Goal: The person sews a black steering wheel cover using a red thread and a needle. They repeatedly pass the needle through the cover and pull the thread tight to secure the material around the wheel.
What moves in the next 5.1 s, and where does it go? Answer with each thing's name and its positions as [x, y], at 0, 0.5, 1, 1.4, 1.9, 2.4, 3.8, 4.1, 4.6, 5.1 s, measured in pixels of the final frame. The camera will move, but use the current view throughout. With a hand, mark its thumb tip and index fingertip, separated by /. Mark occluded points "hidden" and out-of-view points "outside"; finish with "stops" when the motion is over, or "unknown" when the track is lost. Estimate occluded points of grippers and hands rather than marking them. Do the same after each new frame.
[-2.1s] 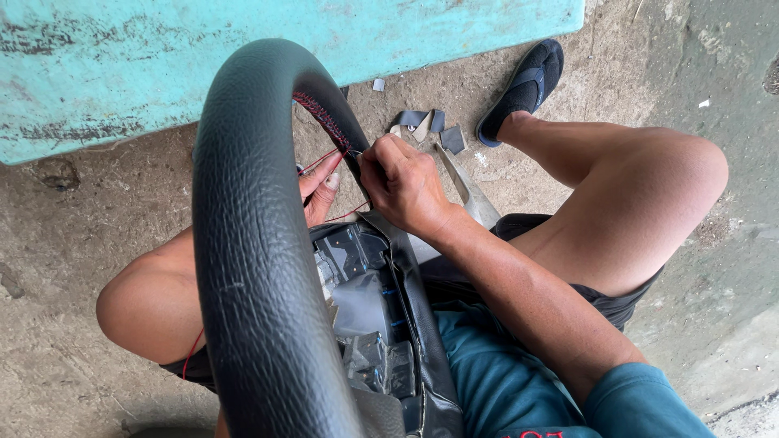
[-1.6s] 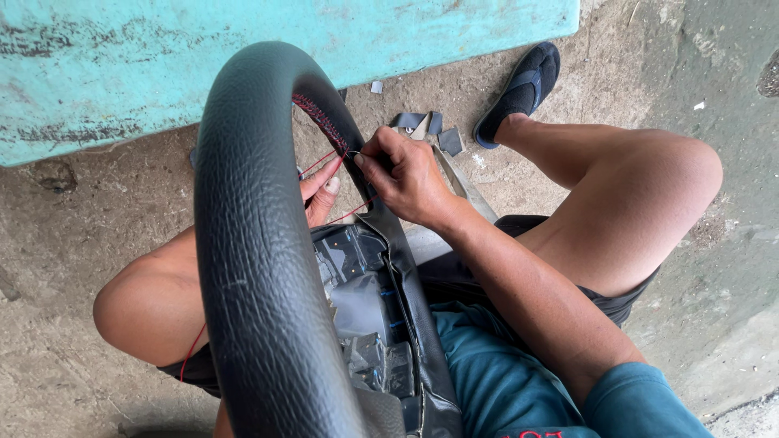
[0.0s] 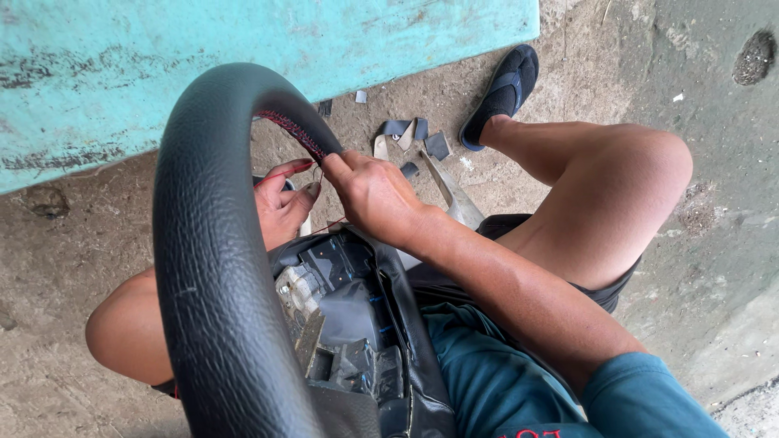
black steering wheel with cover: [304, 273] [307, 272] [308, 278] [301, 279] [297, 277] [321, 273] [318, 279] stops
curved metal needle: [335, 166] [337, 173] [369, 198] [398, 222] hidden hidden hidden [44, 224] hidden hidden
red thread: [313, 173] [317, 166] [340, 172] [357, 183] [355, 176] [341, 168] [298, 173] [105, 186] [253, 138] [309, 213]
left hand: [315, 192]/[309, 168] [313, 180]/[315, 189] [318, 190]/[322, 196] [318, 181]/[313, 179] [305, 179]/[305, 170] [290, 202]/[290, 191] [127, 314]/[144, 284] outside [178, 154]/[194, 154] [200, 186]/[210, 186]
right hand: [333, 188]/[335, 172] [336, 187]/[341, 161] [392, 200]/[388, 183] [427, 221]/[422, 213] [412, 206]/[404, 190] [401, 201]/[388, 170] [407, 164]/[402, 151] [320, 207]/[316, 201] [241, 168]/[231, 180] [373, 155]/[367, 165]

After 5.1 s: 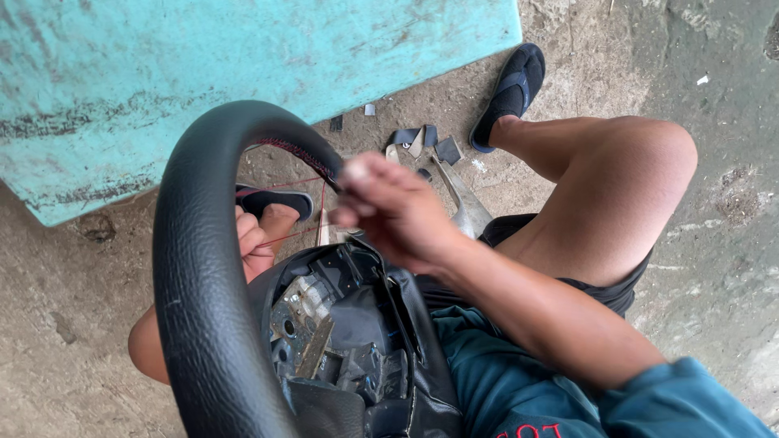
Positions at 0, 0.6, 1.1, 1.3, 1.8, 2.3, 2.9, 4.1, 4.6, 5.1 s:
black steering wheel with cover: [304, 286] [316, 287] [321, 282] [315, 284] [310, 284] [309, 283] [309, 281] [315, 284] stops
curved metal needle: hidden [618, 156] [376, 191] [362, 190] [364, 193] [340, 195] [340, 194] stops
red thread: [304, 229] [429, 221] [356, 222] [352, 224] [353, 223] [344, 226] [343, 225] [335, 229] stops
left hand: [208, 209]/[218, 209] [323, 195]/[319, 192] [324, 193]/[325, 191] stops
right hand: [357, 171]/[352, 181] [560, 150]/[554, 152] [383, 197]/[388, 192] [369, 194]/[373, 186] [378, 184]/[381, 179] [367, 207]/[356, 198] [368, 212]/[353, 199] [356, 217]/[345, 201] stops

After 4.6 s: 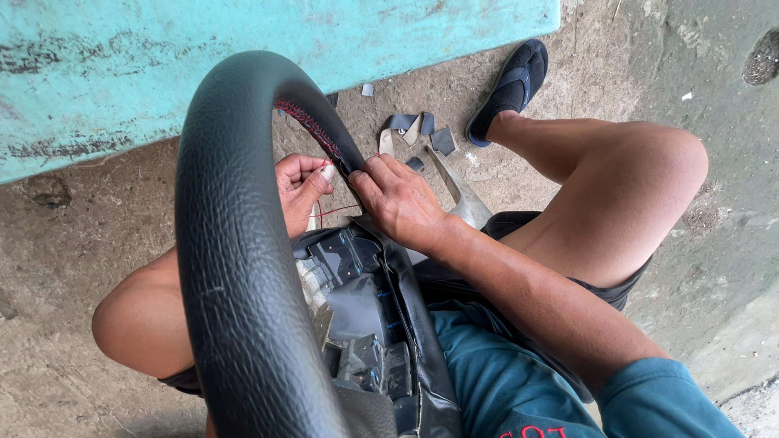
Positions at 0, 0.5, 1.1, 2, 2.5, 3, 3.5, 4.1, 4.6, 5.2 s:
curved metal needle: [344, 169] [343, 167] [343, 169] [346, 160] [346, 161] [348, 152] [353, 143] [519, 165] [663, 185] hidden
red thread: [335, 209] [334, 209] [334, 209] [335, 209] [336, 207] [335, 206] [338, 208] [354, 167] [487, 164] [436, 186]
left hand: [327, 174]/[328, 169] [326, 175]/[328, 167] [328, 172]/[330, 167] [330, 174]/[331, 168] [328, 175]/[331, 170] [328, 175]/[330, 169] [322, 172]/[324, 168] [326, 174]/[323, 178] [282, 151]/[291, 161] [314, 180]/[326, 187]
right hand: [362, 197]/[354, 179] [364, 196]/[354, 177] [362, 195]/[355, 180] [362, 191]/[358, 175] [355, 180]/[358, 169] [353, 168]/[363, 169] [353, 156]/[354, 134] [382, 105]/[395, 112] [702, 197]/[700, 207] [518, 210]/[536, 151]

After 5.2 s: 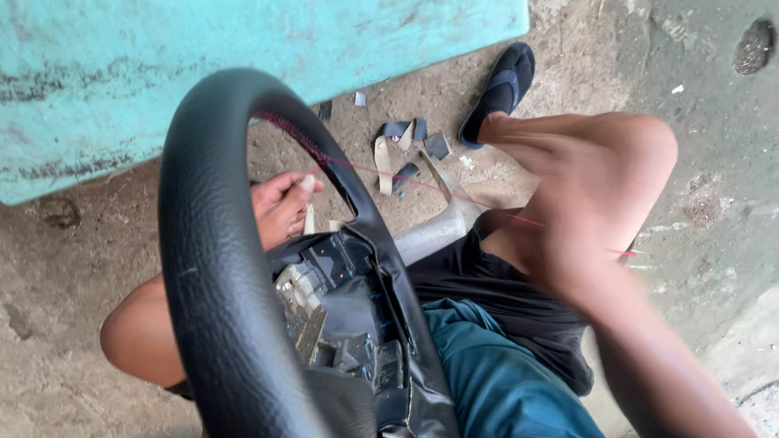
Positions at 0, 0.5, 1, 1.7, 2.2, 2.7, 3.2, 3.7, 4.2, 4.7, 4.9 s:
red thread: [426, 187] [340, 162] [350, 162] [343, 163] [349, 166] [351, 167] [345, 162] [336, 161] stops
left hand: [312, 186]/[324, 192] [263, 149]/[274, 159] [276, 152]/[280, 164] [325, 171]/[318, 150] [329, 167]/[319, 157] [329, 165]/[320, 152] [333, 175]/[326, 165] [320, 168]/[324, 154] [329, 159]/[321, 157] [324, 145]/[316, 158] [307, 136]/[304, 165]
right hand: [502, 206]/[515, 150] [401, 113]/[394, 140] [396, 111]/[400, 135] [358, 176]/[367, 173] [364, 180]/[364, 174] [361, 180]/[368, 176] [353, 164]/[371, 174] stops

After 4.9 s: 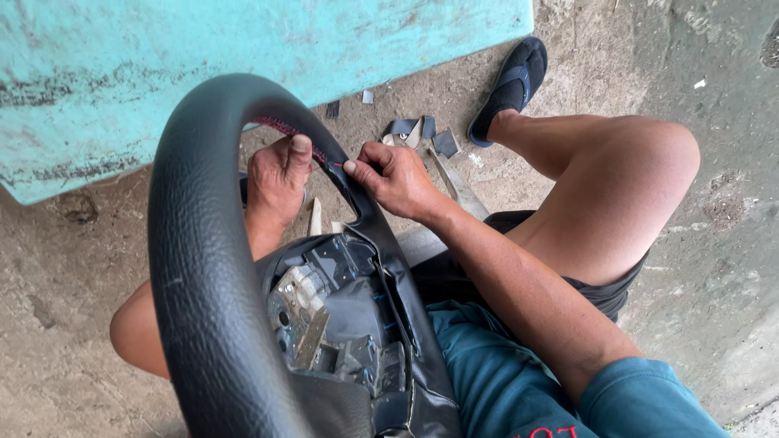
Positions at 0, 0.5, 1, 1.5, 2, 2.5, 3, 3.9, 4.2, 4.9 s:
curved metal needle: hidden hidden hidden [595, 234] [588, 234] [580, 234] [357, 167] [345, 174] stops
red thread: [336, 164] [346, 165] [404, 180] [482, 194] [516, 233] [439, 237] [345, 216] [335, 222] stops
left hand: [302, 137]/[303, 166] [265, 161]/[264, 162] [111, 380]/[124, 383] [116, 380]/[103, 383] [293, 200]/[319, 194] [310, 187]/[321, 183] [324, 196]/[328, 180] [344, 192]/[347, 166] stops
right hand: [347, 164]/[367, 174] [377, 155]/[377, 161] [505, 224]/[507, 223] [694, 245]/[680, 232] [774, 264]/[752, 266] [603, 229]/[599, 215] [364, 167]/[369, 161] [355, 184]/[365, 184] [352, 183]/[362, 182] [346, 188]/[358, 189]

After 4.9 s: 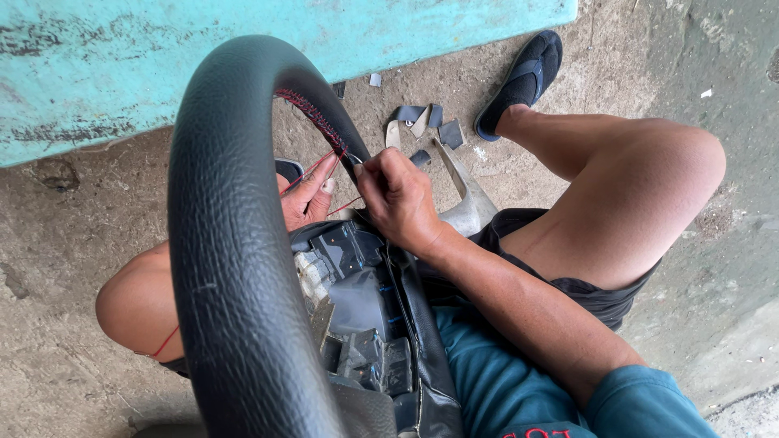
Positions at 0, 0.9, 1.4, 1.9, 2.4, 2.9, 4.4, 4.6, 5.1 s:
curved metal needle: [354, 158] [350, 157] [347, 156] [344, 151] [350, 152] [353, 150] hidden [333, 171] hidden
red thread: [343, 207] [342, 207] [343, 209] [341, 202] [346, 202] [319, 167] [315, 158] [308, 168] [374, 171]
left hand: [353, 174]/[357, 152] [357, 174]/[361, 155] [358, 173]/[362, 156] [360, 172]/[363, 157] [360, 171]/[362, 159] [361, 171]/[362, 160] [313, 165]/[327, 158] [325, 169]/[328, 167] [322, 170]/[325, 168]
right hand: [359, 172]/[372, 174] [353, 167]/[369, 171] [355, 160]/[369, 165] [349, 161]/[366, 164] [356, 156]/[371, 161] [360, 162]/[366, 163] [352, 159]/[356, 156] [347, 167]/[352, 167] [436, 209]/[429, 232]

